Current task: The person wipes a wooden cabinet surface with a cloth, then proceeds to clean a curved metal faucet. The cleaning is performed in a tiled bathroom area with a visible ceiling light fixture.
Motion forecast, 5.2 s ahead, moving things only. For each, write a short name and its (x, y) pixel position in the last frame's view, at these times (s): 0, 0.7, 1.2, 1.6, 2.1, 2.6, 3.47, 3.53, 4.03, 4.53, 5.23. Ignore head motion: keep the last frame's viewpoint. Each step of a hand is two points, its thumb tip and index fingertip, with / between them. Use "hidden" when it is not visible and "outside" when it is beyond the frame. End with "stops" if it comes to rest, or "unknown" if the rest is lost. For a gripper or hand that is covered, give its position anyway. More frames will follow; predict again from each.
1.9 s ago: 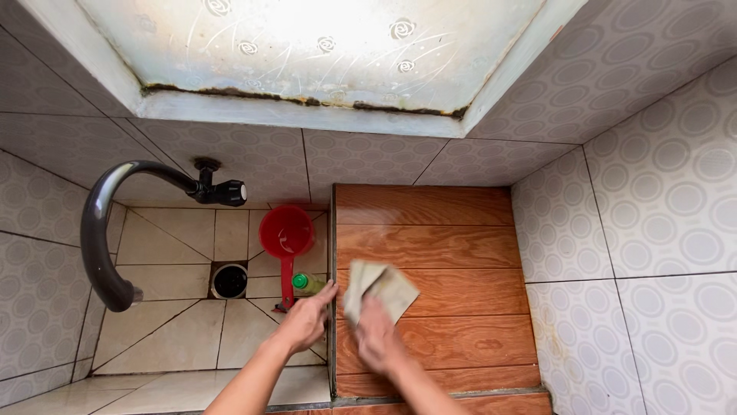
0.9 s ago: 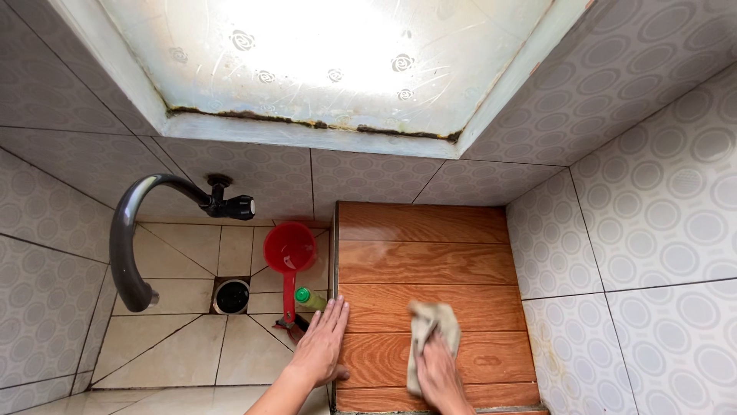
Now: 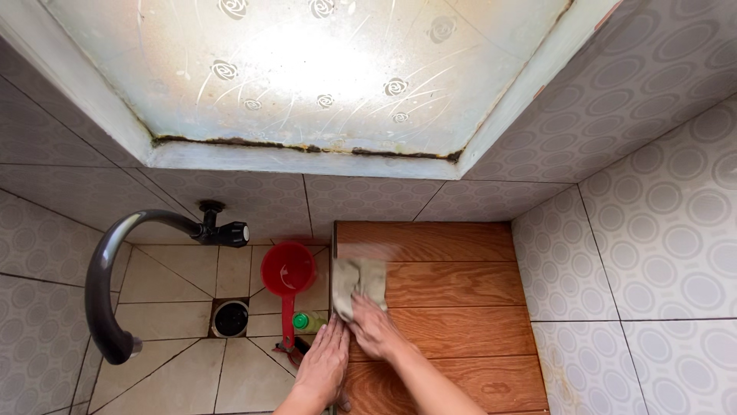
beige cleaning cloth: (358, 288) (410, 306) (456, 285) (455, 328) (417, 372) (462, 378) (506, 311) (503, 295) (483, 347) (415, 268) (377, 378)
left hand: (346, 393)/(344, 319) (342, 361)/(348, 306) (364, 404)/(358, 300) (364, 405)/(358, 301) (361, 404)/(354, 304) (361, 406)/(352, 309) (363, 406)/(354, 310) (362, 406)/(354, 310) (361, 406)/(355, 308) (359, 400)/(354, 307) (333, 353)/(351, 315)
right hand: (353, 321)/(341, 306) (395, 344)/(389, 333) (431, 307)/(428, 298) (450, 347)/(446, 332) outside/(420, 399) (449, 393)/(445, 384) (479, 301)/(485, 298) (475, 304)/(477, 300) (467, 363)/(462, 359) (401, 284)/(402, 270) (375, 411)/(370, 401)

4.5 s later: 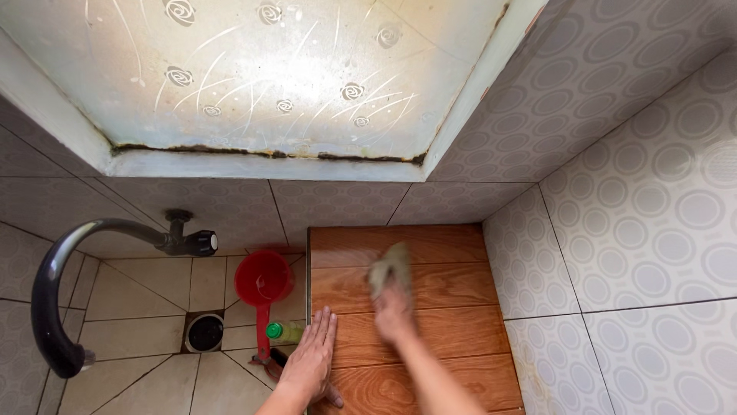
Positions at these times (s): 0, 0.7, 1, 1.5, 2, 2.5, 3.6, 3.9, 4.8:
beige cleaning cloth: (391, 273) (356, 386) (380, 414) (371, 376) (361, 312) (436, 282) (382, 275) (345, 254) (336, 272)
left hand: (336, 409)/(330, 315) (310, 363)/(327, 323) (316, 379)/(327, 340) (318, 389)/(327, 344) (317, 385)/(326, 347) (326, 377)/(330, 344) (335, 370)/(336, 342) stops
right hand: (378, 289)/(379, 276) outside/(350, 410) (392, 411)/(390, 393) (379, 393)/(379, 368) (351, 353)/(352, 331) (406, 303)/(410, 305) (387, 287)/(387, 272) (342, 289)/(342, 257) (336, 313)/(328, 302)

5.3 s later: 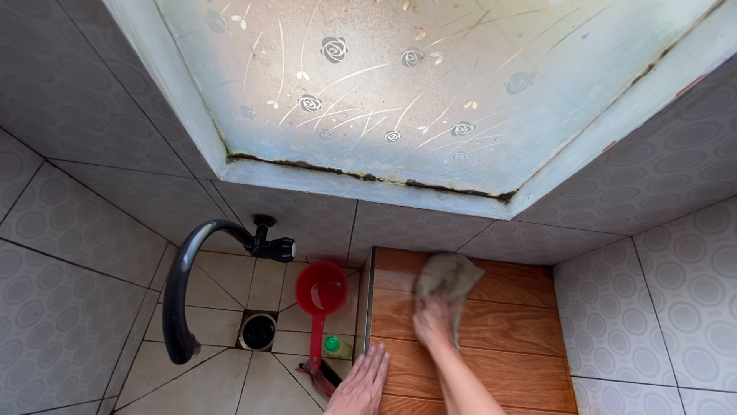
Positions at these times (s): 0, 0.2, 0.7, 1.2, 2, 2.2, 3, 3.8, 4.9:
beige cleaning cloth: (447, 286) (391, 289) (438, 275) (474, 352) outside outside (450, 337) (422, 387) (448, 350)
left hand: (378, 386)/(383, 350) (375, 405)/(374, 328) (378, 409)/(378, 318) outside/(378, 319) (386, 407)/(394, 405) (388, 397)/(379, 390) (429, 350)/(406, 286) (382, 410)/(362, 390) (402, 326)/(398, 307)
right hand: (418, 301)/(418, 289) (389, 321)/(382, 308) (411, 286)/(414, 273) (477, 377)/(474, 357) outside/(437, 410) outside/(448, 409) (519, 387)/(511, 375) (460, 410)/(471, 414) (495, 351)/(494, 332)

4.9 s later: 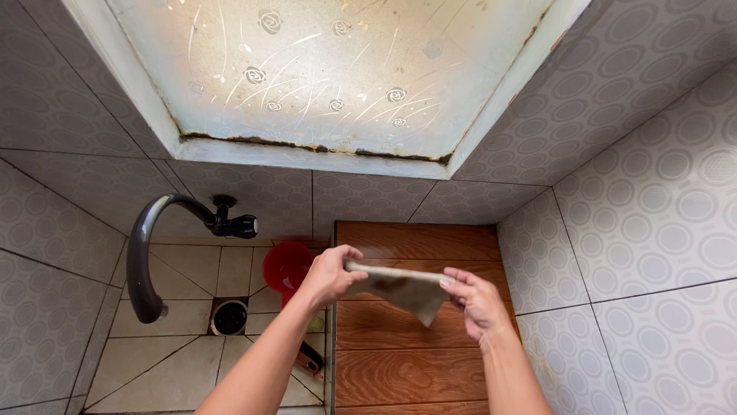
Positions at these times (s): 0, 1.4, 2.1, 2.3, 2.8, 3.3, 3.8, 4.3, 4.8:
beige cleaning cloth: (403, 288) (396, 309) (417, 323) (417, 323) (406, 336) (407, 264) (452, 241) (420, 342) (406, 369)
left hand: (360, 272)/(357, 258) (341, 373)/(333, 337) (362, 355)/(353, 272) (363, 354)/(355, 270) (363, 354)/(355, 269) (365, 353)/(357, 269) (364, 351)/(358, 266) (342, 336)/(358, 285) (341, 336)/(351, 312)
right hand: (442, 283)/(442, 270) (363, 306)/(361, 286) (395, 347)/(402, 305) (391, 330)/(387, 297) (400, 351)/(392, 330) (403, 262)/(392, 245) (441, 237)/(438, 229) (425, 350)/(416, 337) (422, 353)/(412, 341)

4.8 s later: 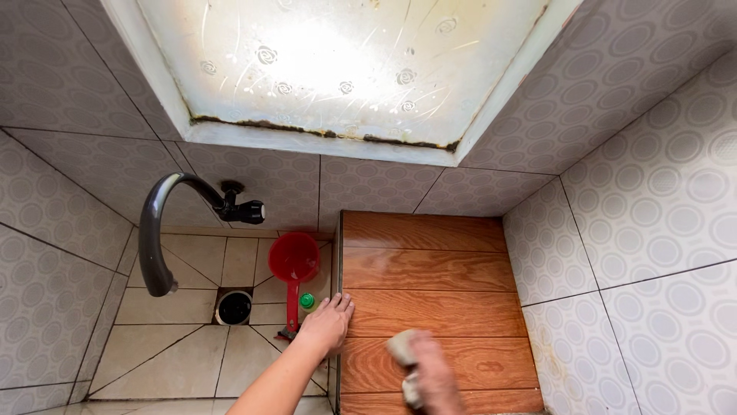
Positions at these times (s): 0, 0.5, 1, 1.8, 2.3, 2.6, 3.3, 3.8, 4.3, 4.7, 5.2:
beige cleaning cloth: (407, 360) (356, 348) (369, 347) (453, 298) (412, 301) (405, 322) (374, 288) (404, 335) (353, 369) (441, 338) (486, 331)
left hand: (340, 326)/(350, 301) (348, 358)/(353, 322) (364, 330)/(355, 333) (360, 368)/(357, 305) (359, 392)/(354, 303) (361, 397)/(355, 305) (354, 377)/(339, 342) (355, 389)/(334, 349) (326, 393)/(313, 357) (367, 410)/(354, 360) (384, 399)/(362, 344)
right hand: (423, 343)/(413, 331) (366, 341)/(353, 330) (370, 359)/(366, 335) (437, 316)/(434, 297) (404, 323)/(405, 289) (401, 341)/(399, 306) (368, 317)/(356, 284) (389, 362)/(390, 326) (355, 402)/(337, 366) (438, 369)/(432, 342) (467, 357)/(464, 330)

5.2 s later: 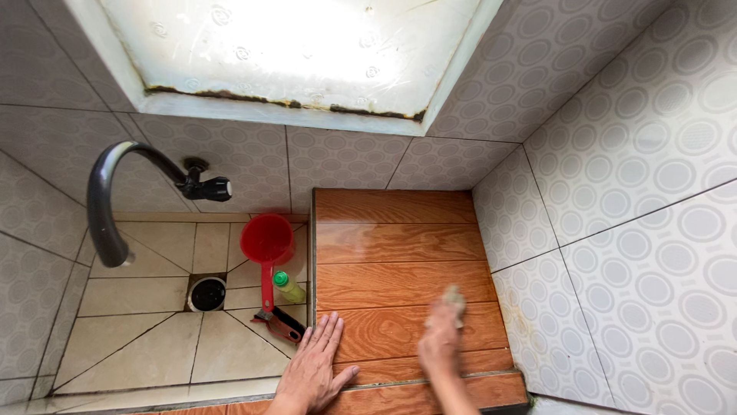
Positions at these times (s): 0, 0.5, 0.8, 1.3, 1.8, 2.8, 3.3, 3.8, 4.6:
beige cleaning cloth: (454, 303) (456, 285) (471, 246) (481, 280) (475, 296) (442, 293) (489, 325) (406, 309) (371, 269)
left hand: (357, 367)/(336, 318) (358, 364)/(338, 318) (358, 363)/(338, 319) (355, 365)/(337, 321) (355, 364)/(338, 319) (357, 362)/(340, 316) (357, 362)/(340, 316) (353, 363)/(336, 317) (346, 357)/(326, 328)
right hand: (437, 328)/(434, 304) (459, 285)/(467, 274) (478, 264)/(476, 263) (469, 286)/(470, 280) (456, 306)/(460, 289) (430, 309)/(436, 285) (472, 353)/(492, 332) (392, 329)/(385, 298) (369, 287)/(352, 269)

